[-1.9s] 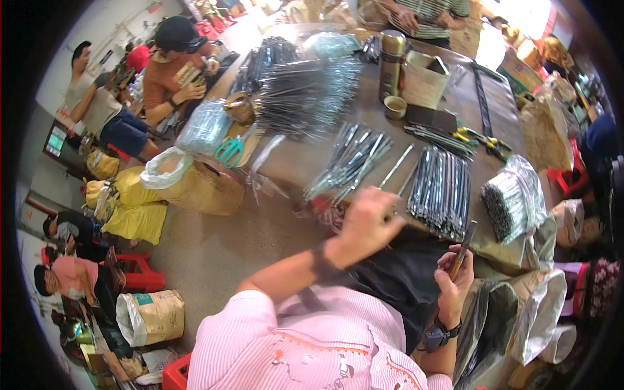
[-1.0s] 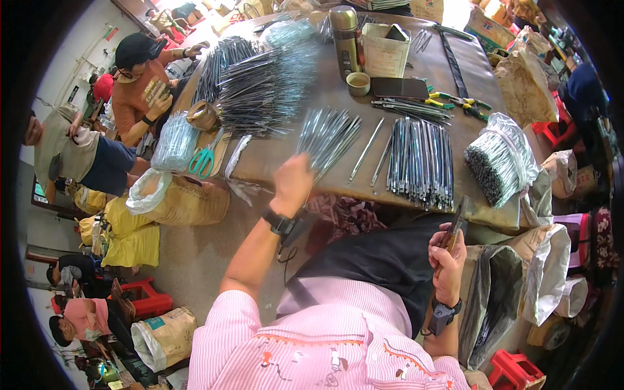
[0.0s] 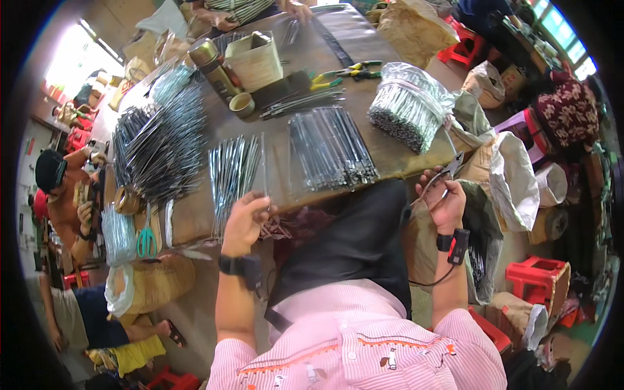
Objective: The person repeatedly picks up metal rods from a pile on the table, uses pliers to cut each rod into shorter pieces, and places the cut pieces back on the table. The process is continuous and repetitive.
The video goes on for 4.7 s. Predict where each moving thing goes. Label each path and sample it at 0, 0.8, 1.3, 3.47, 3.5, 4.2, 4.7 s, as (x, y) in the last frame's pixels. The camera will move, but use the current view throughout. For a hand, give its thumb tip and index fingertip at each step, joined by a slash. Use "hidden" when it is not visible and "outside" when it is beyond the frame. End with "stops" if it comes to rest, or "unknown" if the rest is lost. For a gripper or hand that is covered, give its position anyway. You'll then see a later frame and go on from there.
brown-handled pliers: (444, 175) (448, 176) (441, 165) (384, 194) (384, 193) (372, 217) (368, 216)
flat metal strip: (265, 174) (272, 185) (292, 184) (336, 234) (352, 224) (381, 255) (385, 248)
thin metal rod: hidden (438, 151) (440, 146) (358, 201) (357, 200) (371, 189) (365, 188)
left hand: (265, 198)/(266, 194) (273, 226)/(273, 219) (290, 229)/(290, 221) (341, 220)/(342, 218) (341, 222)/(342, 216) (336, 222)/(345, 207) (338, 221)/(343, 210)
right hand: (448, 177)/(436, 167) (440, 165)/(439, 162) (440, 151)/(436, 152) (359, 201)/(355, 200) (361, 202)/(355, 203) (378, 244)/(360, 206) (378, 230)/(368, 212)

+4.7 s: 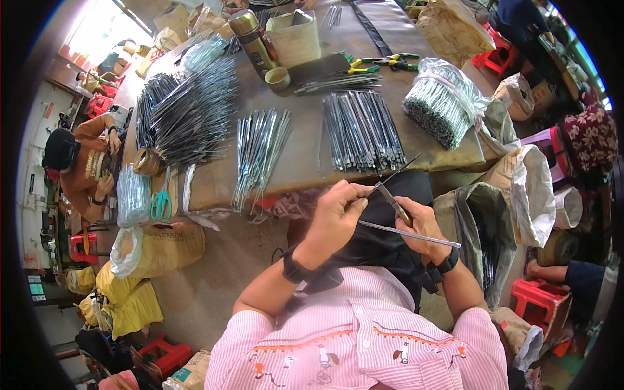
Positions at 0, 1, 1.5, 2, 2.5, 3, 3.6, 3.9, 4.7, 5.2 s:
brown-handled pliers: (393, 203) (399, 191) (398, 186) (467, 164) (468, 150) (469, 170) (466, 163) (437, 170) (421, 175) (414, 179)
flat metal strip: (409, 234) (256, 148) hidden hidden hidden hidden hidden hidden hidden hidden
flat metal strip: (320, 146) (320, 146) (320, 146) (317, 140) (327, 140) (313, 145) (326, 150) (358, 162) (331, 148) (368, 164)
thin metal rod: (394, 174) (258, 144) hidden hidden hidden hidden hidden hidden hidden hidden
thin metal rod: hidden hidden hidden hidden hidden (467, 149) (455, 153) (414, 176) (381, 183) (384, 192)
left hand: (364, 202)/(370, 192) (261, 160)/(254, 156) (318, 164)/(310, 157) (306, 177)/(305, 168) (311, 184)/(310, 174) (302, 192)/(301, 181) (317, 199)/(317, 191) (348, 202)/(350, 193) (356, 204)/(352, 195) (372, 223)/(376, 208)
right hand: (401, 218)/(393, 198) (399, 216)/(389, 186) (399, 212)/(392, 202) (460, 155)/(457, 159) (456, 143)/(455, 149) (469, 155)/(466, 158) (458, 150)/(455, 150) (427, 163)/(427, 162) (403, 168)/(404, 160) (393, 177)/(390, 170)

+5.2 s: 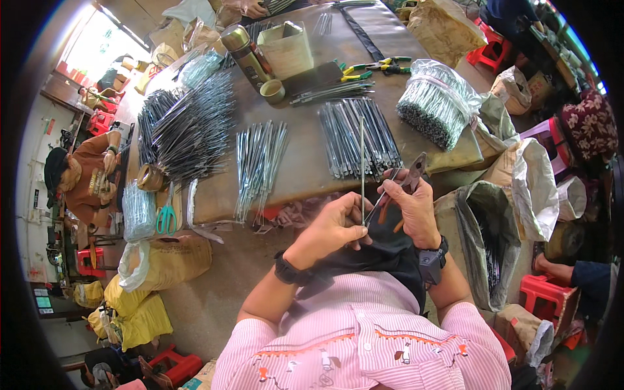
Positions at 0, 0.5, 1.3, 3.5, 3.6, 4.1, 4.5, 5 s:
brown-handled pliers: (409, 182) (409, 184) (418, 200) (393, 210) (393, 210) (391, 210) (393, 201) (408, 193)
flat metal strip: (363, 171) (367, 207) (407, 232) (408, 242) (408, 241) (407, 238) (373, 191) (264, 160)
thin metal rod: (380, 198) (382, 193) (389, 186) (396, 182) (395, 182) (389, 182) (388, 178) (266, 157)
left hand: (370, 229)/(373, 214) (368, 200)/(370, 211) (369, 206)/(372, 196) (365, 211)/(370, 199) (364, 211)/(368, 199) (362, 214)/(368, 201) (359, 216)/(357, 196) (270, 171)/(265, 167)
right hand: (388, 183)/(386, 175) (386, 187)/(386, 178) (424, 197)/(403, 198) (404, 228)/(395, 202) (404, 227)/(397, 206) (401, 224)/(397, 214) (401, 220)/(398, 210) (408, 215)/(402, 200)

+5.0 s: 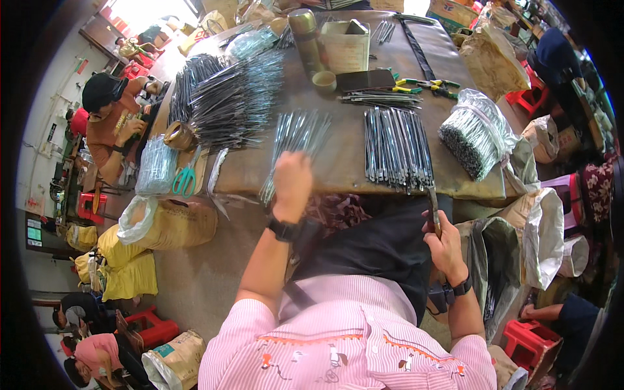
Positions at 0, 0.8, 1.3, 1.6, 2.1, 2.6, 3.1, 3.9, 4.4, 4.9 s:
brown-handled pliers: (434, 212) (441, 215) (480, 214) (492, 209) (485, 189) (483, 191) (489, 206) (485, 212) (451, 206) (443, 201)
flat metal strip: hidden (364, 140) (354, 144) (346, 141) (357, 147) (363, 152) (344, 157) (363, 173) (390, 183) (373, 174)
thin metal rod: hidden hidden hidden hidden hidden hidden (484, 187) (479, 199) (420, 212) (415, 205)
left hand: (307, 158)/(303, 153) (364, 167)/(353, 161) (357, 160)/(358, 162) (341, 169)/(342, 166) (347, 186)/(349, 180) (352, 189)/(353, 183) (334, 197)/(334, 190) (352, 203)/(357, 198) (391, 228)/(390, 219) (386, 220)/(386, 209)
right hand: (430, 233)/(427, 216) (434, 237)/(428, 222) (474, 223)/(470, 216) (492, 216)/(487, 204) (477, 178)/(474, 180) (482, 176)/(478, 177) (485, 195)/(479, 198) (481, 199)/(478, 200) (431, 206)/(434, 200) (418, 204)/(422, 194)

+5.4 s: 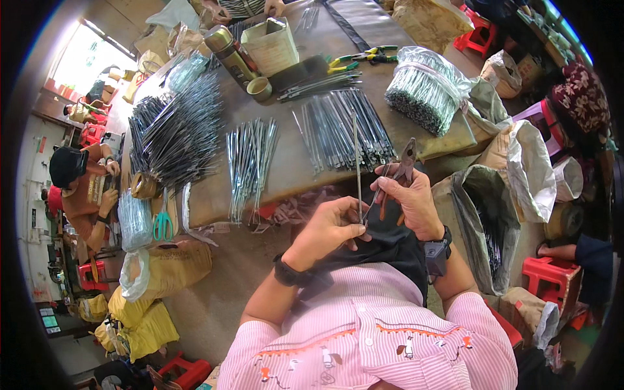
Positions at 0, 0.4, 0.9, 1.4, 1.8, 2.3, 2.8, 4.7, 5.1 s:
brown-handled pliers: (403, 171) (402, 170) (411, 184) (396, 199) (390, 197) (385, 197) (386, 190) (460, 149) (459, 136)
flat metal strip: (358, 168) (358, 182) (393, 208) (408, 231) (406, 224) (403, 219) (380, 174) hidden hidden
thin metal rod: (376, 193) (380, 189) (369, 176) (392, 170) (387, 168) (382, 169) (382, 164) hidden hidden
left hand: (366, 228)/(371, 208) (360, 198)/(364, 205) (358, 200)/(360, 188) (358, 203)/(367, 189) (355, 201)/(363, 188) (355, 200)/(361, 189) (351, 206)/(346, 182) (287, 173)/(293, 164) (291, 178)/(295, 170)
right hand: (384, 179)/(379, 173) (380, 181)/(380, 177) (420, 169)/(399, 175) (401, 225)/(385, 184) (400, 215)/(385, 180) (394, 212)/(386, 194) (395, 208)/(389, 195) (456, 145)/(451, 144) (447, 131)/(446, 136)

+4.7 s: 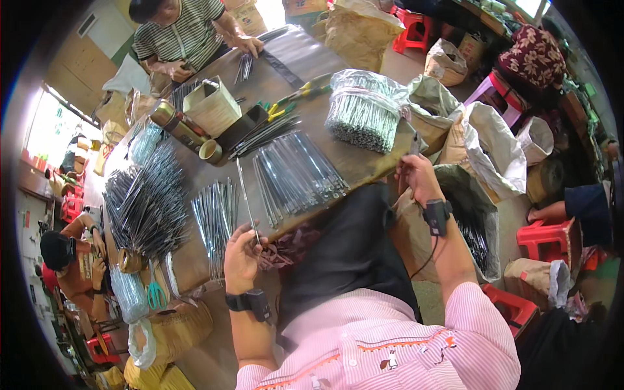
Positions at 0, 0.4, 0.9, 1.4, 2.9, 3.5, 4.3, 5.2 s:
brown-handled pliers: (411, 158) (408, 145) (413, 158) (410, 160) (348, 209) (363, 195) (347, 204) (360, 228)
flat metal strip: (247, 199) (252, 200) (253, 210) (263, 214) (275, 212) (271, 220) (305, 277) (366, 274)
thin metal rod: hidden hidden (403, 150) (400, 154) (327, 226) (322, 225) (333, 224) (342, 209)
left hand: (251, 229)/(254, 219) (254, 234)/(257, 224) (254, 244)/(256, 234) (264, 248)/(267, 239) (312, 250)/(306, 242) (307, 255)/(304, 239) (318, 245)/(319, 243) (318, 248)/(321, 233)
right hand: (406, 156)/(402, 156) (395, 145)/(395, 149) (409, 148)/(405, 152) (406, 145)/(400, 144) (325, 227)/(328, 220) (338, 202)/(338, 186) (328, 221)/(330, 211) (367, 256)/(345, 232)

